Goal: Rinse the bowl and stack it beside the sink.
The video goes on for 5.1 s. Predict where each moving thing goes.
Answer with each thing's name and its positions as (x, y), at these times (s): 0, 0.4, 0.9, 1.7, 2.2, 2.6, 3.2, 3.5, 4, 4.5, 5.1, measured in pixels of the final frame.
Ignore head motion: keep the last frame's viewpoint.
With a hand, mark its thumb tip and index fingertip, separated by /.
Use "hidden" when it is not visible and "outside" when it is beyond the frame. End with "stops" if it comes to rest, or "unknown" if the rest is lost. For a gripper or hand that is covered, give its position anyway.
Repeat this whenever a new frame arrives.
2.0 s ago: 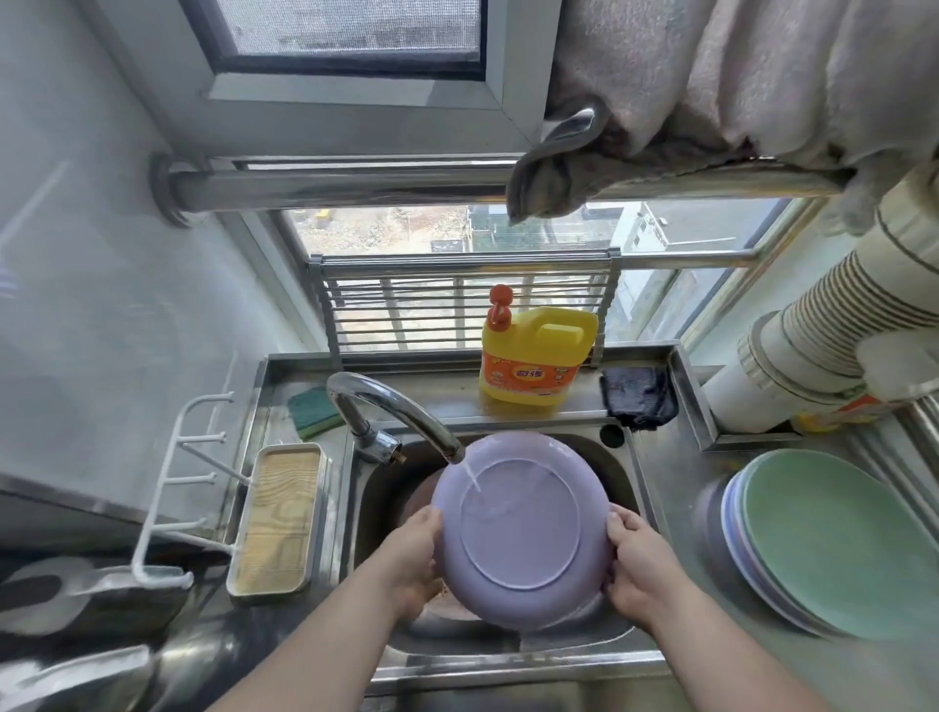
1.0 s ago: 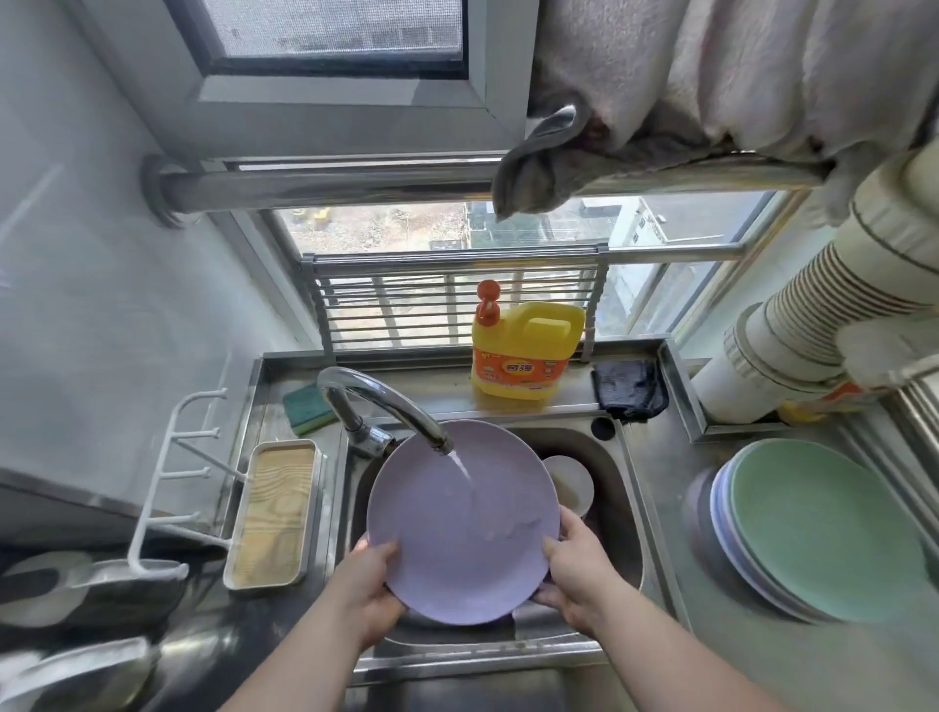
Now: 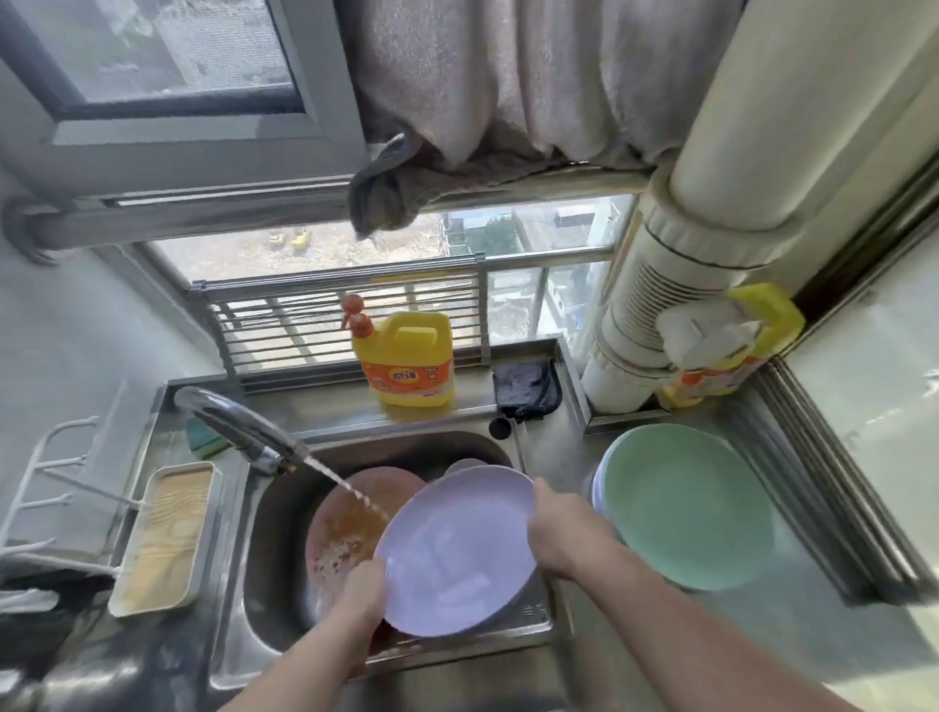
purple plate: (458, 551) (660, 498) (684, 506) (691, 501) stops
pink plate: (357, 531) (357, 531) (357, 531) (357, 531) (373, 531) (366, 524) (377, 516) (372, 522) (345, 524) (387, 490) (385, 504)
left hand: (385, 573)/(406, 581) (567, 473)/(573, 485) (605, 481)/(595, 461) (350, 573)/(310, 576) (337, 599)/(338, 591) (338, 587)/(358, 574) (342, 542)/(358, 530) (334, 535)/(330, 503) (291, 600)/(291, 538) (361, 552)/(371, 554) (322, 519)/(321, 517)
right hand: (551, 517)/(539, 496) (746, 491)/(735, 459) (771, 513)/(777, 470) (447, 530)/(450, 539) (447, 540)/(451, 519) (420, 498)/(438, 469) (467, 527)/(471, 498) (477, 574)/(456, 558) (427, 550)/(424, 526) (451, 466)/(444, 454) (474, 531)/(469, 527)

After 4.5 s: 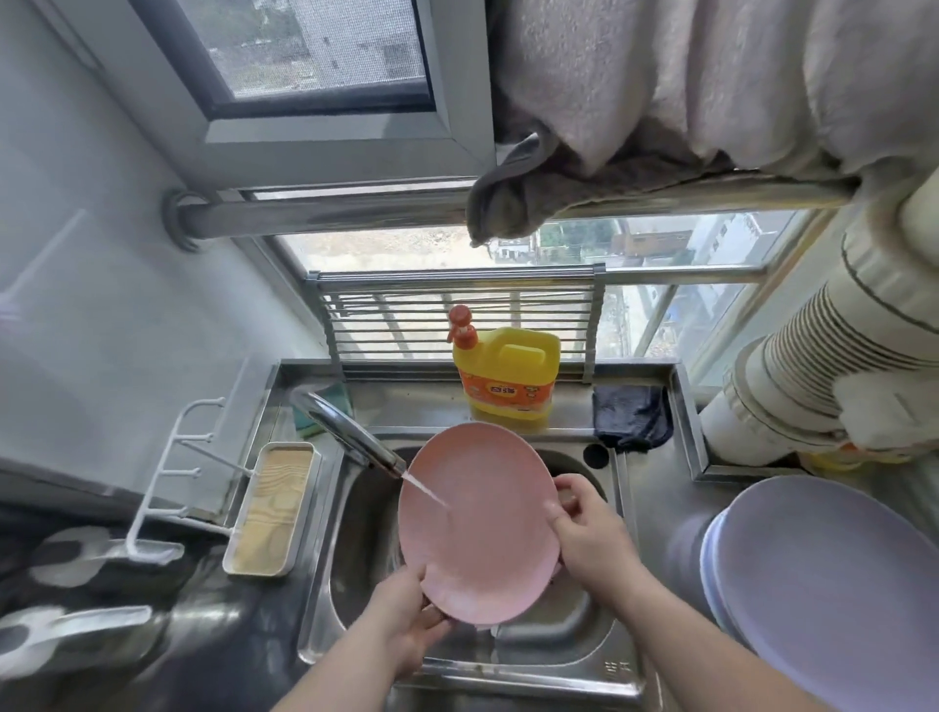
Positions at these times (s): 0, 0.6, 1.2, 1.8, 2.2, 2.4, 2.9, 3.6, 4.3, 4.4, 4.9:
pink plate: (480, 523) (476, 534) (461, 524) (476, 534) (416, 527) (421, 527) (504, 542) (472, 542) (493, 539) (479, 536) (404, 517)
left hand: (443, 567)/(452, 568) (410, 528)/(408, 523) (405, 561)/(420, 559) (404, 530)/(405, 514) (339, 537)/(332, 516) (346, 550)/(358, 537) (456, 575)/(470, 573) (402, 518)/(401, 543) (418, 516)/(425, 508) (411, 529)/(422, 531) (359, 551)/(378, 538)
right hand: (545, 501)/(540, 488) (559, 567)/(554, 561) (532, 498)/(527, 498) (554, 567)/(547, 552) (489, 550)/(479, 547) (501, 520)/(484, 520) (574, 491)/(562, 515) (550, 531)/(540, 553) (565, 486)/(557, 506) (553, 484)/(533, 497) (443, 476)/(453, 486)

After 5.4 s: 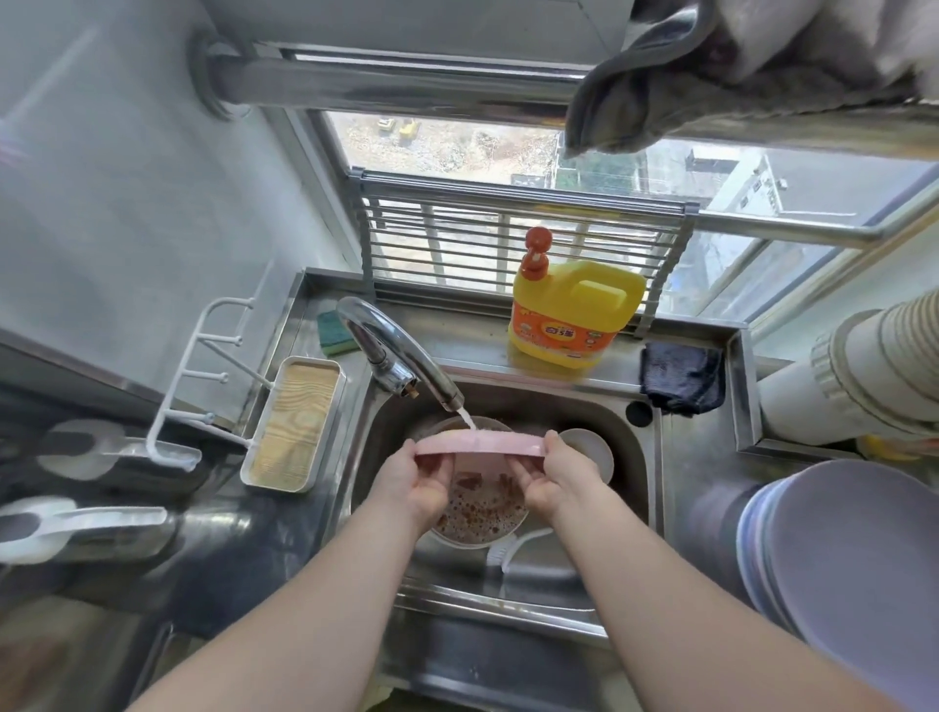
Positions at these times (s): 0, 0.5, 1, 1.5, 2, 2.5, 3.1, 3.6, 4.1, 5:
pink plate: (481, 446) (534, 468) (530, 496) (426, 491) (457, 452) (531, 464) (465, 456) (542, 497) (528, 497) (448, 451)
left hand: (416, 438)/(436, 440) (468, 432)/(491, 441) (449, 442)/(477, 454) (362, 458)/(385, 473) (385, 465)/(404, 472) (484, 414)/(500, 417) (418, 455)/(430, 470) (443, 455)/(471, 476) (444, 482)/(457, 452) (376, 458)/(404, 467)
right hand: (538, 433)/(531, 441) (604, 469)/(585, 478) (631, 501)/(590, 499) (520, 448)/(499, 463) (538, 392)/(532, 414) (598, 493)/(580, 498) (485, 446)/(489, 443) (616, 530)/(608, 522) (622, 526)/(603, 497) (541, 428)/(526, 416)

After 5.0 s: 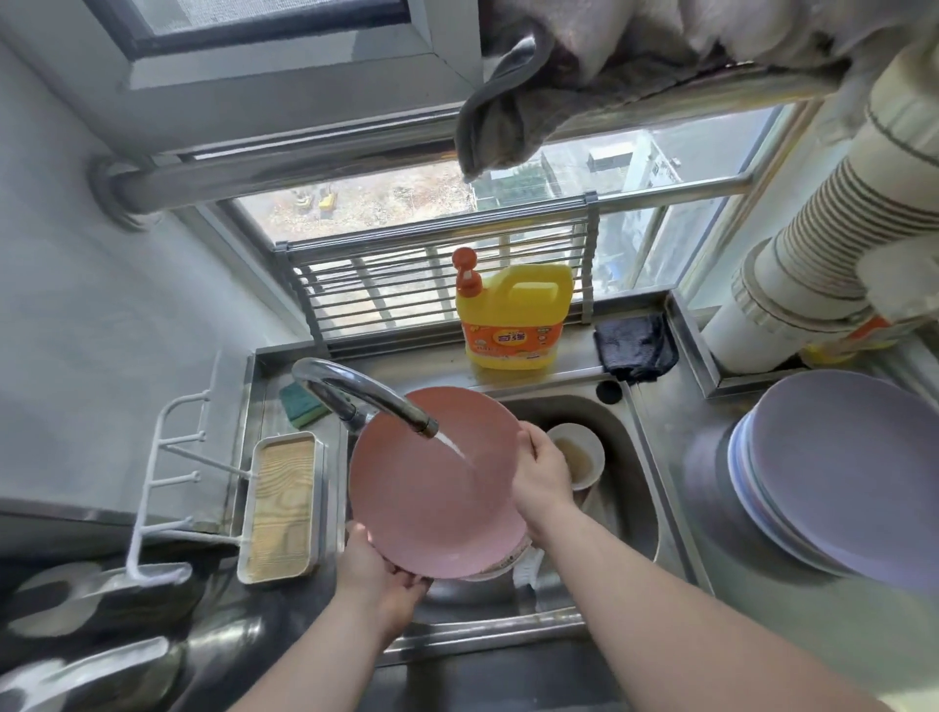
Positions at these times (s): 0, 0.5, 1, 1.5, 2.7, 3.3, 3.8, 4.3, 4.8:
pink plate: (442, 482) (534, 491) (466, 478) (544, 471) (549, 534) (548, 546) (760, 469) (820, 476) (866, 476)
left hand: (372, 511)/(404, 513) (446, 499)/(496, 514) (371, 469)/(379, 461) (491, 494)/(522, 498) (472, 564)/(499, 574) (463, 584)/(482, 612) (679, 448)/(686, 461) (764, 443)/(757, 398) (597, 518)/(618, 521)
right hand: (522, 431)/(505, 425) (614, 423)/(601, 438) (554, 476)/(530, 473) (607, 402)/(594, 398) (658, 521)/(634, 532) (665, 517)/(643, 531) outside outside (820, 431)/(794, 414)

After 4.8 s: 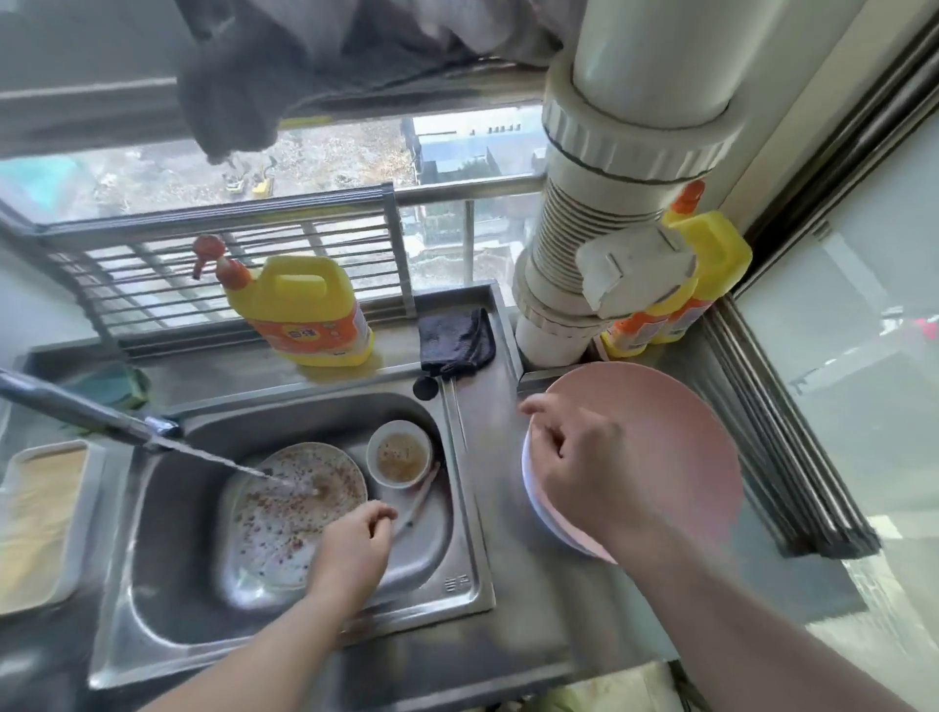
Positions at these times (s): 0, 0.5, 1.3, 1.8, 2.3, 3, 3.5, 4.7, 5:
white plate: (298, 514) (307, 516) (298, 546) (304, 522) (297, 502) (282, 496) (337, 493) (267, 481) (317, 491)
left hand: (387, 518)/(402, 520) (241, 570)/(243, 574) (218, 564)/(221, 560) (211, 562)/(238, 563) (170, 508)/(198, 477) (183, 525)/(199, 514) (236, 504)/(274, 529) (139, 516)/(183, 519) (214, 513)/(265, 534)
right hand: (543, 424)/(524, 408) (372, 509)/(370, 507) (357, 519)/(370, 503) (356, 470)/(370, 474) (377, 511)/(360, 519) (343, 470)/(333, 448) (382, 447)/(382, 462) (325, 458)/(309, 443) (360, 443)/(354, 426)

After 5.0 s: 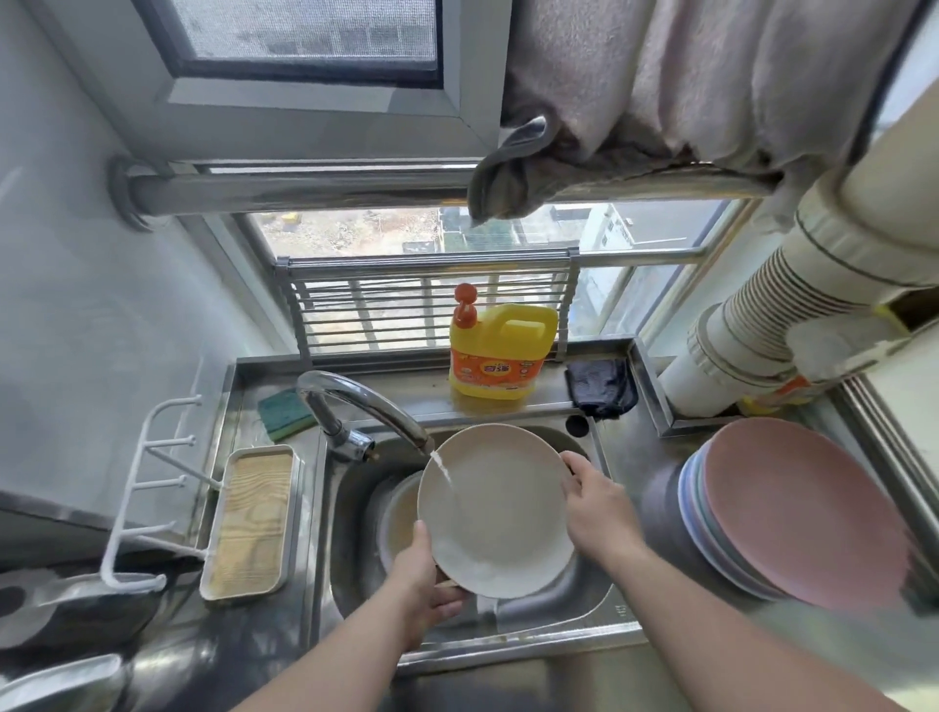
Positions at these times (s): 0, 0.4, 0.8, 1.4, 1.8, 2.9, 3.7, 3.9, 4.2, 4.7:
white plate: (496, 511) (526, 519) (488, 532) (420, 510) (477, 522) (470, 512) (484, 509) (444, 528) (432, 528) (421, 497)
left hand: (420, 521)/(456, 545) (448, 517)/(475, 544) (420, 530)/(440, 537) (351, 513)/(340, 484) (418, 536)/(438, 535) (401, 524)/(417, 510) (402, 526)/(450, 539) (384, 538)/(429, 544) (377, 555)/(410, 551) (376, 546)/(391, 547)
right hand: (568, 470)/(554, 454) (599, 490)/(602, 513) (576, 531)/(561, 543) (489, 496)/(479, 509) (538, 467)/(529, 463) (542, 467)/(536, 464) (516, 473)/(520, 488) (467, 490)/(464, 506) (467, 474)/(457, 479) (455, 456)/(454, 458)

